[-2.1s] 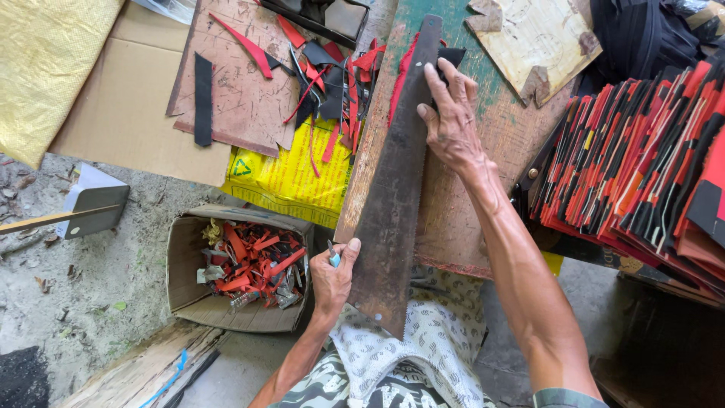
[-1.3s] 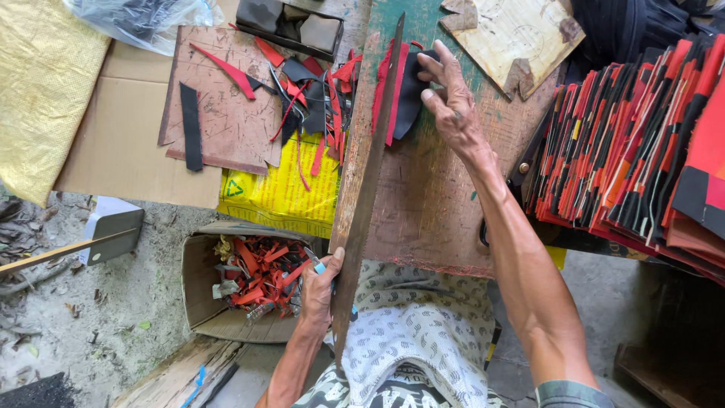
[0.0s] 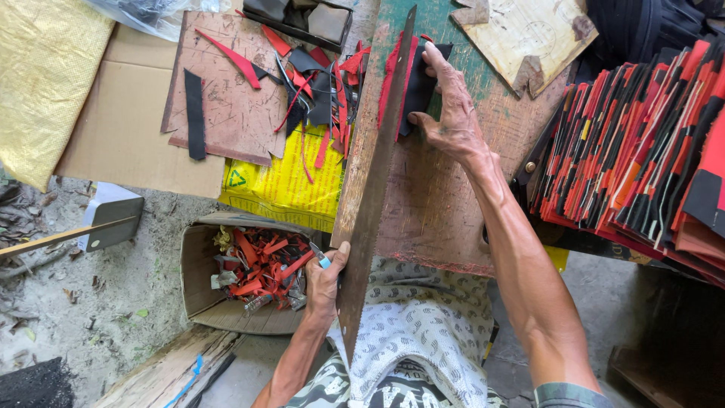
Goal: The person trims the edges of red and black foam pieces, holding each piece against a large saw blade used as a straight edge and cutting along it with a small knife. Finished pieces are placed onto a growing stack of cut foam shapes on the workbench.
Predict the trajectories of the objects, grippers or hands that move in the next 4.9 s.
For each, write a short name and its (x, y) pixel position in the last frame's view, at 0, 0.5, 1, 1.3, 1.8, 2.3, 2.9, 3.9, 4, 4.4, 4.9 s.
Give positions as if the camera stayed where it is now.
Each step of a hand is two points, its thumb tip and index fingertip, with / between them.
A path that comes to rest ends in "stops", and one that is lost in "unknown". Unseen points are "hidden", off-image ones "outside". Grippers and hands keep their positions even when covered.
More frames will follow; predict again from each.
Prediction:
large rusty saw blade: (374, 187) (386, 191) (386, 188) (391, 183) (394, 179) (393, 170) (394, 166) (392, 166) (391, 167) (393, 161) (394, 158)
small knife with light blue handle: (323, 261) (324, 261) (326, 262) (331, 262) (333, 260) (334, 258) (335, 260) (291, 196) (319, 151) (381, 61) (364, 85)
black foam piece with red stripe: (415, 86) (423, 79) (423, 77) (426, 72) (435, 45) stops
left hand: (344, 245)/(346, 268) (346, 245)/(346, 270) (348, 245)/(348, 270) (350, 244)/(346, 272) (350, 240)/(342, 269) (352, 241)/(345, 269) (355, 243)/(355, 262) (301, 193)/(293, 171) (327, 154)/(327, 137) (383, 65)/(387, 58) (372, 85)/(369, 78)
right hand: (407, 122)/(428, 46) (431, 101)/(420, 53) (423, 102)/(424, 53) (400, 121)/(426, 60) (403, 120)/(410, 48) (400, 123)/(409, 52) (398, 123)/(411, 50) (394, 133)/(412, 47) (394, 131)/(411, 45) stops

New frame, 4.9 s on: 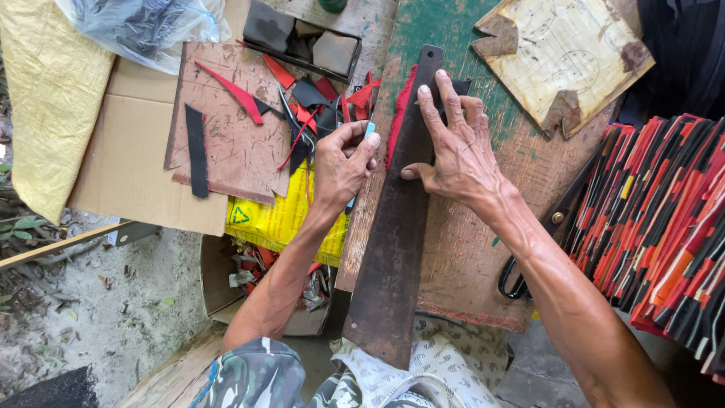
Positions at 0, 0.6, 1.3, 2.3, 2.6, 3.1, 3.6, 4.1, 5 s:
large rusty saw blade: (400, 215) (400, 210) (388, 236) (379, 243) (389, 238) (398, 230) (400, 222) stops
small knife with light blue handle: (369, 133) (310, 270) (323, 318) (324, 317) (327, 321) (335, 326) (337, 323) (302, 233) (409, 89)
left hand: (377, 134)/(376, 123) (329, 260)/(328, 275) (339, 312)/(342, 315) (340, 312)/(346, 312) (345, 313)/(349, 319) (353, 314)/(357, 319) (354, 313)/(359, 320) (305, 234)/(311, 216) (410, 84)/(417, 97)
right hand: (406, 180)/(424, 89) (442, 136)/(422, 94) (442, 149)/(421, 104) (441, 142)/(411, 102) (449, 143)/(417, 100) (411, 164)/(418, 108) (404, 188)/(418, 102) (406, 184)/(421, 98) (405, 183)/(433, 91)

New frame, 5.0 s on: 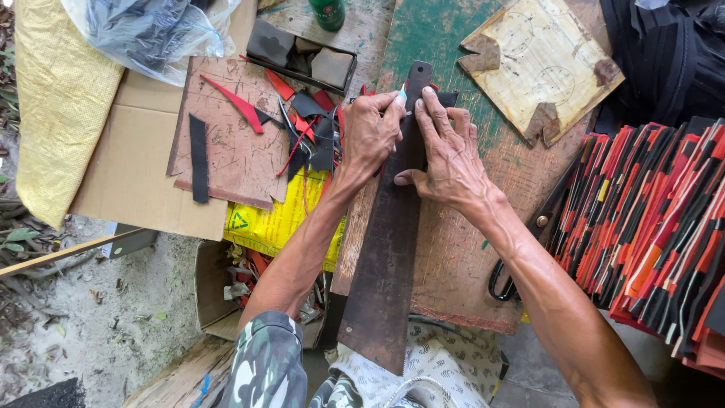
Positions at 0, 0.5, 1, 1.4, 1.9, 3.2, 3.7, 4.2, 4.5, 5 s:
small knife with light blue handle: (401, 100) (401, 102) (400, 102) (395, 124) (376, 192) hidden (259, 63) (277, 82) (396, 108) (400, 102)
left hand: (402, 95)/(409, 107) (401, 100)/(399, 111) (402, 98)/(402, 105) (394, 123)/(394, 128) (376, 197)/(377, 194) (261, 64)/(265, 79) (257, 68)/(266, 86) (273, 70)/(288, 84) (395, 106)/(402, 100) (400, 96)/(408, 99)
right hand: (399, 187)/(424, 101) (399, 186)/(419, 99) (399, 187)/(419, 99) (402, 184)/(418, 100) (400, 184)/(419, 98) (398, 172)/(418, 90) (398, 175)/(418, 93) (398, 178)/(416, 94) (403, 180)/(415, 95) (400, 185)/(417, 97)

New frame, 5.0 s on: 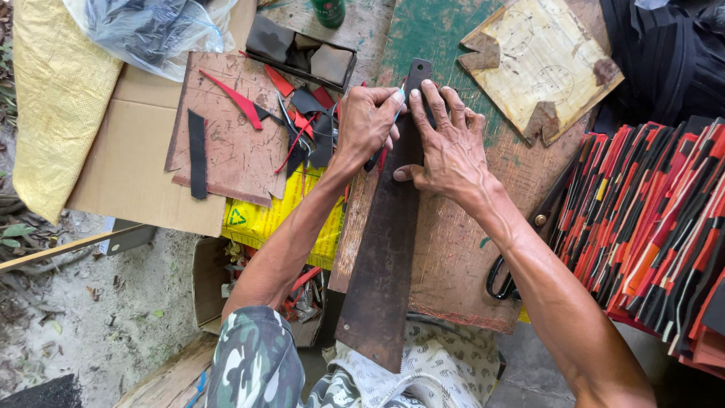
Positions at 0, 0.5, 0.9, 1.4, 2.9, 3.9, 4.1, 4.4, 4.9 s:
small knife with light blue handle: (400, 99) (399, 100) (394, 120) (380, 166) (398, 100) (378, 179) (372, 199) (363, 182) (400, 98)
left hand: (400, 92)/(408, 96) (399, 96)/(408, 98) (393, 118)/(397, 133) (380, 166)/(386, 177) (399, 95)/(407, 97) (379, 181)/(384, 182) (371, 203)/(379, 195) (363, 187)/(370, 178) (400, 95)/(407, 104)

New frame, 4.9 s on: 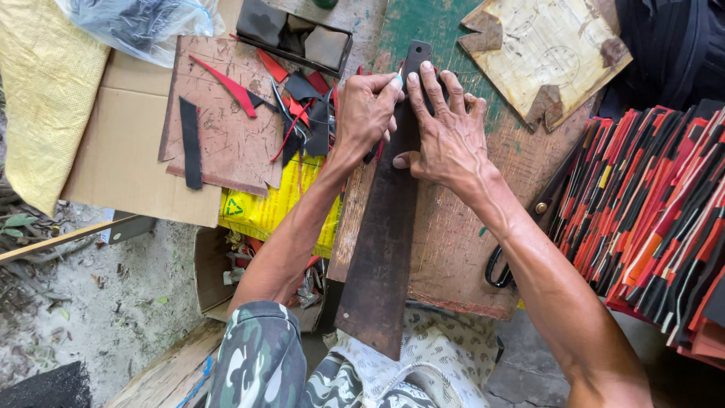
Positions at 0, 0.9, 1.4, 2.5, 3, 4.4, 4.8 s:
small knife with light blue handle: (398, 82) (387, 126) (371, 187) (395, 87) (397, 88) (376, 75) (294, 226)
thin red foam strip: (386, 109) (386, 109) (386, 109) hidden hidden (378, 119) (335, 136)
left hand: (398, 79)/(405, 87) (382, 130)/(388, 146) (370, 194)/(375, 198) (396, 94)/(399, 86) (398, 86)/(404, 95) (388, 70)/(379, 81) (312, 220)/(302, 236)
right hand: (401, 170)/(414, 76) (402, 171)/(415, 77) (400, 171)/(413, 78) (404, 165)/(414, 79) (405, 165)/(414, 78) (403, 166)/(413, 79) (401, 167)/(440, 73)

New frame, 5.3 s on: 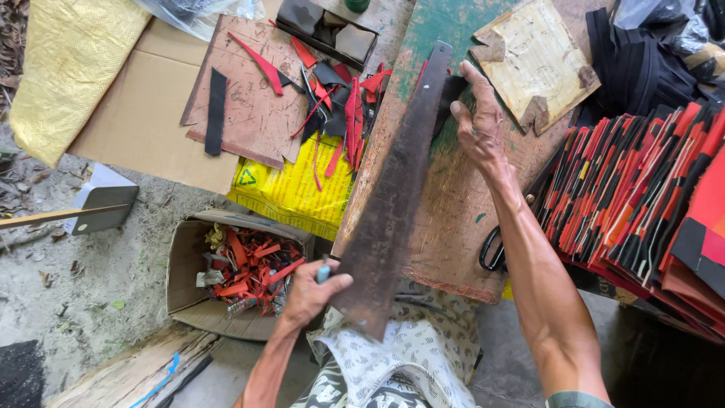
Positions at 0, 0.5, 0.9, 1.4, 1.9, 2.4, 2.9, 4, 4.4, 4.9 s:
large rusty saw blade: (402, 195) (264, 133) (263, 128) (267, 125) (253, 138) (245, 133) (240, 134) (242, 128) stops
small knife with light blue handle: (324, 273) (235, 236) (229, 218) (236, 202) (227, 221) (224, 219) hidden (215, 203) stops
black foam piece with red stripe: (447, 100) (419, 123) (434, 79) outside hidden hidden hidden hidden hidden hidden
left hand: (348, 278)/(342, 276) (257, 223)/(256, 221) (245, 202)/(252, 209) (256, 190)/(258, 197) (251, 203)/(252, 217) (253, 197)/(249, 214) (251, 201)/(246, 212) (237, 194)/(245, 201) (233, 195)/(238, 205) (236, 195)/(235, 200)
right hand: (454, 106)/(466, 64) (447, 101)/(433, 86) (465, 77)/(472, 60) outside outside outside outside (552, 41)/(554, 25) (560, 36)/(573, 17) (541, 57)/(560, 50)

